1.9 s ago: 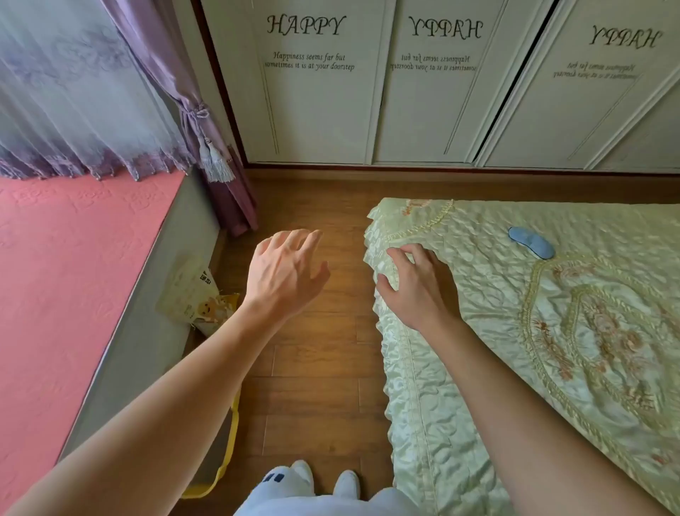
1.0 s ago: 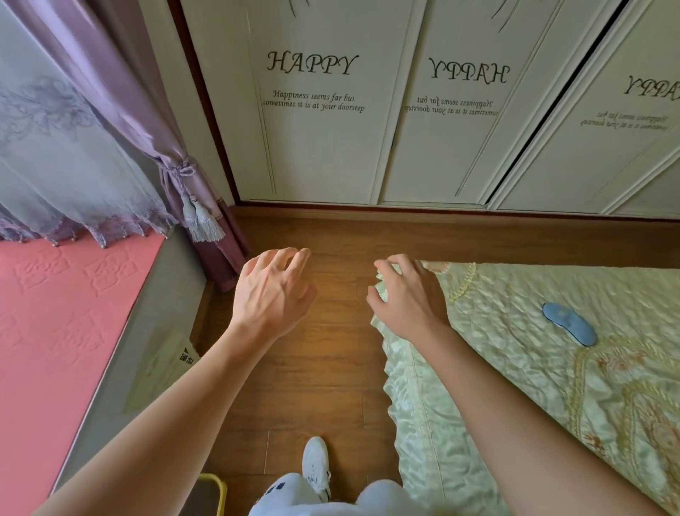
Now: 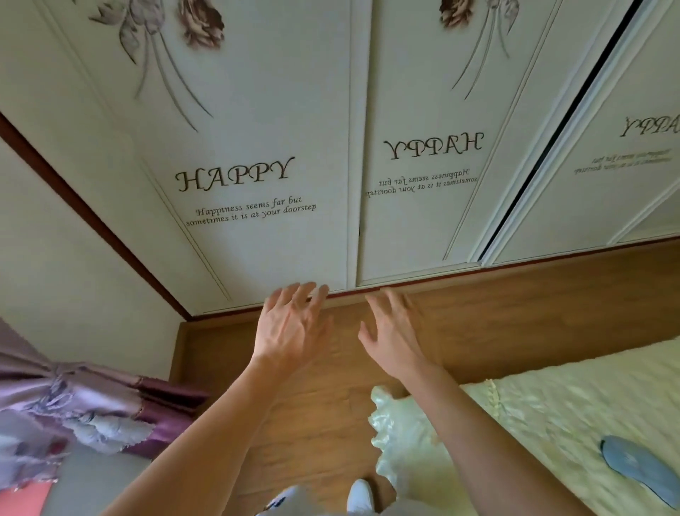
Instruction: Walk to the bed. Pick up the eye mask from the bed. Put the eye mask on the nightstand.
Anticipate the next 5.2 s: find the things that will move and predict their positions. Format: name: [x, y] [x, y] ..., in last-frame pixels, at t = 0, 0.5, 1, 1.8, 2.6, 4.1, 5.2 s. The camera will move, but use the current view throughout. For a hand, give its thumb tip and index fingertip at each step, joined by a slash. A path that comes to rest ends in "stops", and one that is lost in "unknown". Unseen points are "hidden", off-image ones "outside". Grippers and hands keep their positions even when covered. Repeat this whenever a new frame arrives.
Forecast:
blue eye mask with black backing: [645, 468] [645, 468] [645, 468] [645, 468] [645, 468] [662, 474] outside
left hand: [331, 315]/[322, 288] [349, 217]/[348, 202] [429, 190]/[436, 181] [646, 203]/[656, 201] outside [663, 467]/[660, 479] outside
right hand: [364, 332]/[374, 308] [374, 232]/[385, 220] [446, 206]/[457, 203] [660, 225]/[674, 229] outside [637, 461]/[649, 470] outside

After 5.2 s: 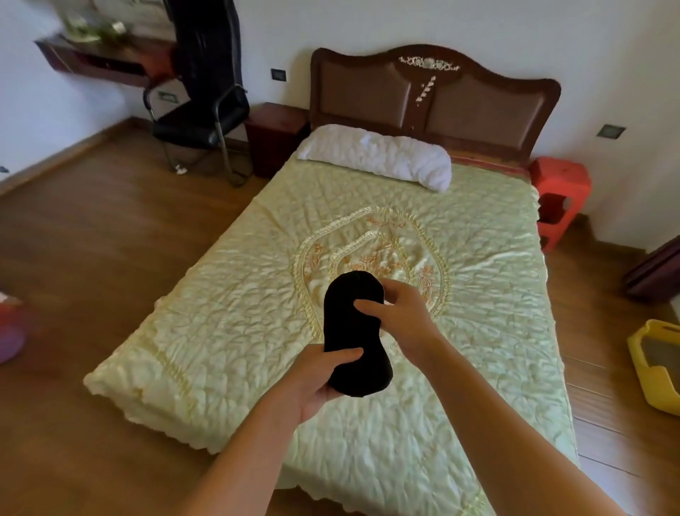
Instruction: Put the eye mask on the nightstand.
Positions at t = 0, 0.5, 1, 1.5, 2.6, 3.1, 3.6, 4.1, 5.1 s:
blue eye mask with black backing: [356, 333] [340, 343] [336, 344] [306, 365] outside outside outside outside outside
left hand: [365, 356]/[361, 352] [341, 338]/[351, 332] [340, 332]/[349, 333] [315, 367]/[315, 357] outside outside outside outside outside
right hand: [359, 307]/[357, 291] [373, 347]/[345, 333] [380, 348]/[344, 333] [346, 357]/[346, 346] outside outside outside outside outside

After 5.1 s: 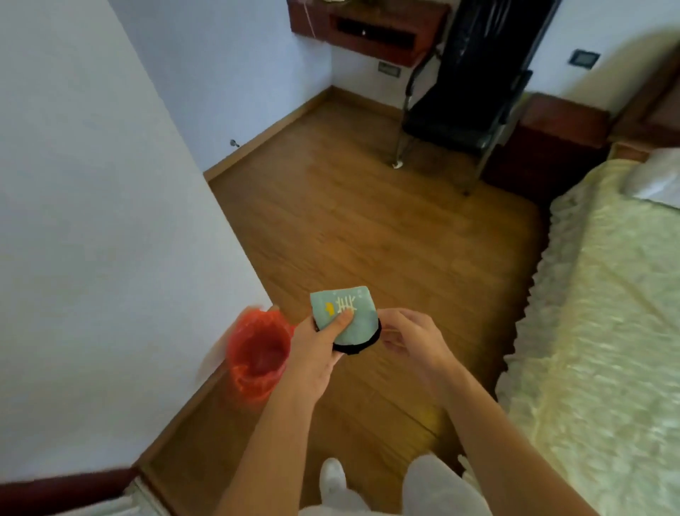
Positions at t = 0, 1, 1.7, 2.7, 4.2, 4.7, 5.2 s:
blue eye mask with black backing: [345, 318] [559, 150] [581, 68] [640, 27] [582, 75] [556, 112] [557, 107]
left hand: [353, 317]/[346, 308] [570, 143]/[558, 147] [587, 61]/[581, 65] [649, 20]/[640, 25] [585, 73]/[581, 75] [557, 109]/[552, 112] [562, 114]/[560, 113]
right hand: [377, 315]/[366, 322] [594, 145]/[574, 158] [608, 66]/[591, 85] [660, 25]/[647, 38] [606, 70]/[604, 75] [578, 116]/[579, 116] [572, 128]/[576, 123]

